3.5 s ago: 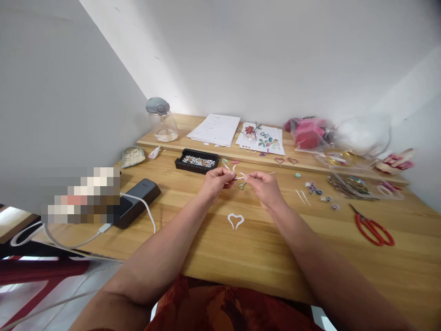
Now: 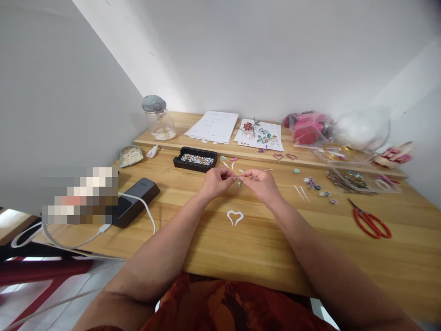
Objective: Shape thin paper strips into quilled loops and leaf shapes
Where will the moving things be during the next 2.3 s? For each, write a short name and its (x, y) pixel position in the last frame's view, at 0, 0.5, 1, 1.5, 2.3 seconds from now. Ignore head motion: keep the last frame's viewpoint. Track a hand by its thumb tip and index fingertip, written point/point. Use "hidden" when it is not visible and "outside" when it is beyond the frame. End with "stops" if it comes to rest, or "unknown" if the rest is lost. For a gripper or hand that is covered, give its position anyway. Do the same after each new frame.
right hand: (240, 178)/(240, 180) (241, 178)/(242, 180) (240, 178)/(242, 182) (239, 178)/(242, 182) (247, 170)/(243, 170)

